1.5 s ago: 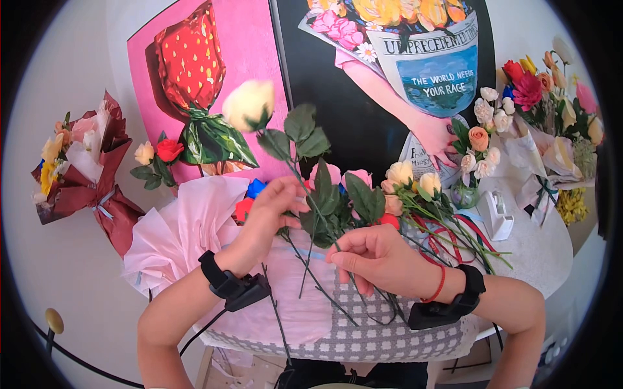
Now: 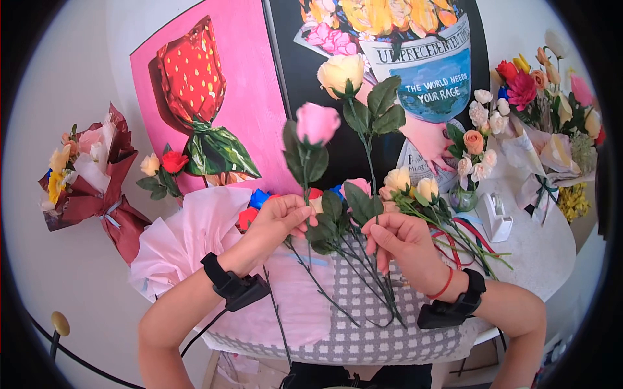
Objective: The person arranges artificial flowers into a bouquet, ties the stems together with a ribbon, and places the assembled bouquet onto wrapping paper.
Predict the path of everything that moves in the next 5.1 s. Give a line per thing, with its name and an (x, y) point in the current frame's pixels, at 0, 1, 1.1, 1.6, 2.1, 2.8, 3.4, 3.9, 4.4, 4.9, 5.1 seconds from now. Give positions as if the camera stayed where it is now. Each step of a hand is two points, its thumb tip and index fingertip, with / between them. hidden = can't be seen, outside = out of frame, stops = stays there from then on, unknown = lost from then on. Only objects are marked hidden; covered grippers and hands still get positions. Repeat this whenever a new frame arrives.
large cream rose: (342, 76) (302, 65) (300, 65) (294, 70) (317, 64) (327, 74) (366, 57) (309, 72) (326, 63) (349, 67) (333, 67)
pink rose: (316, 124) (258, 90) (257, 90) (253, 92) (262, 84) (272, 90) (246, 96) (272, 87) (295, 85) (364, 115) (352, 111)
left hand: (312, 211)/(313, 218) (319, 172)/(327, 175) (319, 173)/(329, 173) (329, 186)/(340, 187) (336, 197)/(349, 195) (334, 209)/(347, 212) (322, 196)/(334, 197) (330, 199)/(339, 202) (338, 200)/(346, 199) (347, 217)/(354, 211) (348, 217)/(354, 208)
right hand: (375, 226)/(365, 234) (356, 214)/(347, 223) (355, 214)/(347, 224) (348, 220)/(339, 227) (339, 230)/(331, 240) (338, 236)/(329, 245) (352, 216)/(347, 223) (343, 229)/(340, 231) (342, 230)/(339, 232) (343, 236)/(338, 234) (342, 237)/(340, 236)

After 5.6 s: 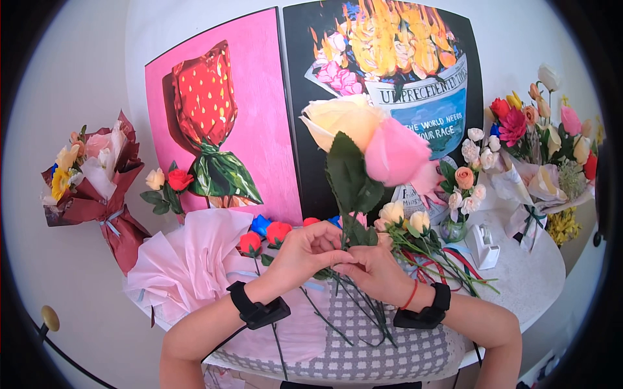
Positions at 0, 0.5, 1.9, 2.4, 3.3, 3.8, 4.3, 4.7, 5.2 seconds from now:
large cream rose: (339, 121) (308, 124) (327, 116) (251, 104) (335, 123) (355, 114) (350, 95) (361, 98) (354, 96)
pink rose: (396, 153) (375, 130) (287, 125) (224, 126) (301, 137) (301, 135) (292, 128) (299, 127) (289, 123)
pink rose: (358, 219) (358, 219) (358, 219) (353, 220) (371, 159) (345, 144) (355, 124) (366, 136) (344, 132)
left hand: (345, 256)/(344, 240) (344, 250)/(345, 246) (340, 236)/(343, 234) (291, 203)/(293, 203) (341, 232)/(344, 231) (341, 232)/(347, 230) (336, 228)/(349, 218) (337, 225)/(350, 213) (334, 232)/(350, 239)
right hand: (338, 269)/(342, 268) (342, 263)/(344, 261) (343, 266)/(349, 267) (354, 278)/(366, 276) (362, 242)/(368, 247) (348, 230)/(355, 240) (344, 218)/(352, 227) (346, 222)/(345, 224) (338, 225)/(343, 225)

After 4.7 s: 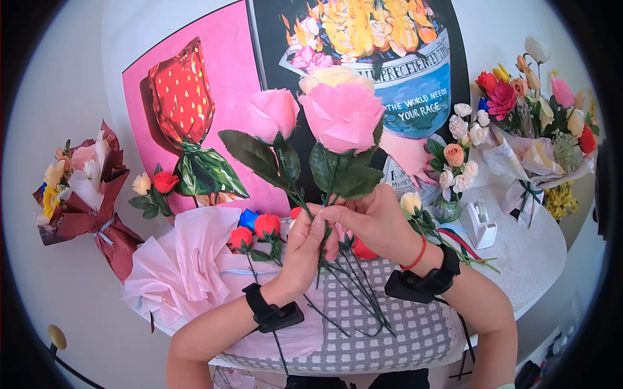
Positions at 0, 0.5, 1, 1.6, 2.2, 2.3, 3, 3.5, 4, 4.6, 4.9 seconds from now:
large cream rose: (334, 78) (325, 76) (335, 83) (365, 94) (374, 107) (379, 109) (382, 108) (325, 73) (302, 67) (298, 70) (296, 71)
pink rose: (271, 115) (258, 112) (265, 115) (247, 124) (269, 121) (269, 123) (279, 136) (238, 100) (214, 98) (247, 109) (249, 108)
pink rose: (341, 117) (318, 114) (307, 119) (311, 121) (333, 125) (334, 129) (349, 130) (288, 87) (261, 81) (293, 100) (292, 96)
blue rose: (324, 209) (324, 209) (324, 209) (324, 209) (324, 209) (324, 209) (324, 209) (324, 209) (316, 205) (322, 133) (311, 124)
left hand: (319, 214)/(332, 200) (315, 221)/(334, 227) (322, 220)/(338, 232) (326, 218)/(341, 226) (328, 218)/(338, 232) (329, 218)/(340, 235) (340, 228)/(346, 246) (299, 199)/(308, 226) (276, 194)/(287, 223) (296, 194)/(310, 219) (298, 190)/(316, 210)
right hand: (326, 210)/(327, 212) (318, 213)/(326, 212) (326, 212)/(330, 208) (334, 203)/(332, 208) (335, 211)/(338, 211) (334, 216)/(336, 212) (334, 224)/(332, 221) (368, 246)/(376, 245) (365, 275)/(373, 270) (365, 239)/(369, 242) (353, 239)/(355, 240)

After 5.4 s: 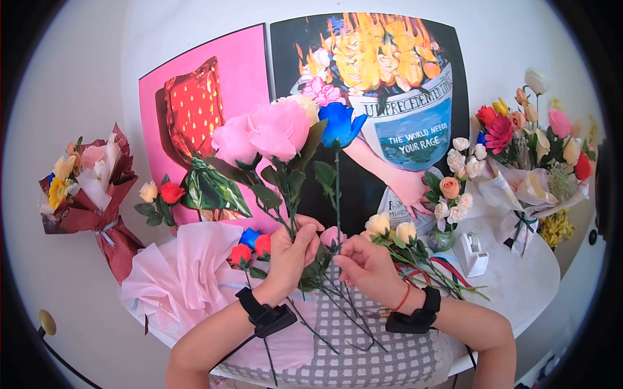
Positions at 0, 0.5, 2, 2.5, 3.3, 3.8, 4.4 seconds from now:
large cream rose: (304, 107) (326, 155) (296, 196) (280, 215) (368, 217) (377, 238) (370, 139)
pink rose: (236, 140) (262, 172) (236, 196) (229, 220) (292, 214) (313, 207) (314, 158)
pink rose: (279, 129) (308, 226) (261, 253) (262, 282) (328, 283) (320, 279) (362, 191)
blue rose: (340, 124) (356, 116) (313, 142) (295, 163) (340, 156) (366, 176) (328, 120)
left hand: (310, 221)/(319, 230) (326, 245)/(319, 256) (340, 233)/(360, 242) (353, 247)/(352, 268) (326, 234)/(327, 223) (330, 253)/(325, 235) (342, 229)/(352, 231)
right hand: (338, 259)/(343, 258) (337, 251)/(342, 248) (331, 266)/(332, 249) (338, 272)/(339, 264) (339, 259)/(345, 208) (334, 271)/(328, 227) (341, 243)/(350, 221)

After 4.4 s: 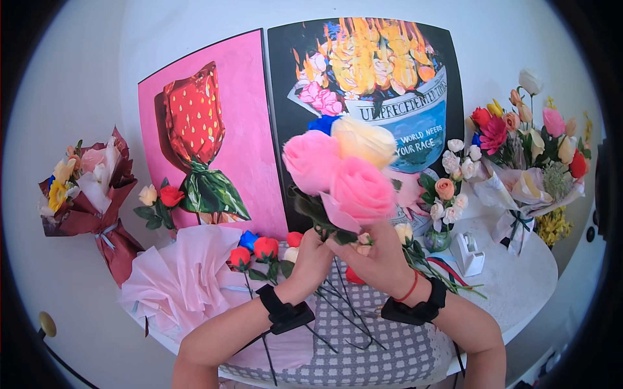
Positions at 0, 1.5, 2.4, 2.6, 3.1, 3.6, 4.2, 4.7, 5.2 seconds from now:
large cream rose: (365, 142) (296, 131) (363, 163) (360, 167) (350, 173) (348, 174) (257, 121) (261, 128) (261, 131)
pink rose: (311, 161) (246, 166) (269, 189) (266, 193) (259, 196) (267, 193) (201, 155) (203, 158) (211, 163)
pink rose: (358, 193) (422, 196) (400, 158) (401, 164) (401, 175) (393, 177) (311, 130) (301, 134) (298, 129)
blue rose: (324, 124) (260, 141) (307, 158) (303, 159) (294, 158) (297, 152) (222, 123) (225, 128) (226, 131)
red rose: (294, 239) (294, 239) (294, 239) (294, 239) (294, 239) (294, 239) (294, 239) (310, 182) (328, 116)
left hand: (339, 230)/(349, 232) (312, 213)/(330, 229) (352, 249)/(351, 241) (352, 250)/(343, 258) (350, 240)/(330, 260) (341, 236)/(337, 264) (284, 200)/(287, 228) (283, 203)/(282, 225) (286, 196)/(293, 219)
right hand: (338, 243)/(346, 221) (359, 231)/(356, 228) (357, 225)/(350, 219) (357, 230)/(350, 224) (352, 236)/(350, 230) (349, 239)/(349, 230) (344, 303)/(352, 298) (351, 256)/(355, 257) (348, 248)/(351, 248)

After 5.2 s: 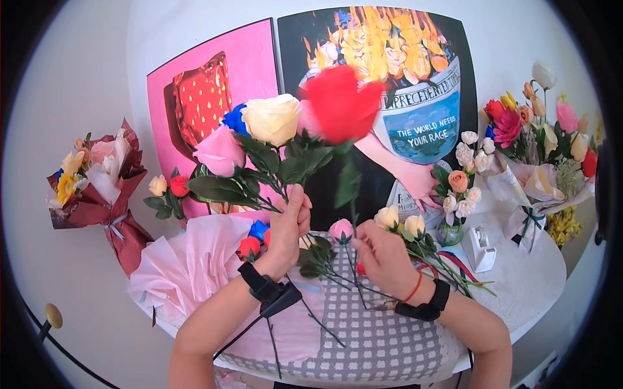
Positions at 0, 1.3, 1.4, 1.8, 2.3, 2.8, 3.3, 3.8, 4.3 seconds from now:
large cream rose: (272, 119) (320, 189) (319, 190) (306, 152) (315, 179) (337, 111) (359, 68) (388, 55) (347, 96)
pink rose: (220, 151) (246, 227) (240, 218) (245, 164) (253, 168) (291, 118) (325, 82) (354, 69) (321, 106)
pink rose: (310, 117) (361, 140) (363, 139) (359, 134) (382, 152) (394, 109) (426, 87) (448, 83) (410, 105)
blue rose: (236, 119) (247, 168) (249, 163) (263, 126) (281, 124) (312, 84) hidden hidden hidden
red rose: (341, 104) (301, 129) (305, 126) (304, 111) (328, 120) (371, 101) (399, 78) (424, 73) (384, 100)
small ivory rose: (306, 241) (306, 241) (306, 241) (306, 241) (306, 241) (306, 241) (306, 241) (304, 239) (287, 141)
left hand: (297, 184)/(304, 208) (346, 218)/(339, 239) (345, 214)/(339, 239) (355, 216)/(346, 243) (367, 228)/(365, 245) (353, 215)/(371, 216) (321, 218)/(327, 211) (330, 272)/(337, 269) (321, 234)/(331, 218)
right hand: (359, 239)/(363, 239) (347, 256)/(355, 245) (347, 255)/(358, 239) (339, 266)/(341, 250) (344, 261)/(348, 266) (351, 242)/(350, 253) (372, 217)/(366, 233) (386, 204)/(379, 221) (366, 223)/(361, 239)

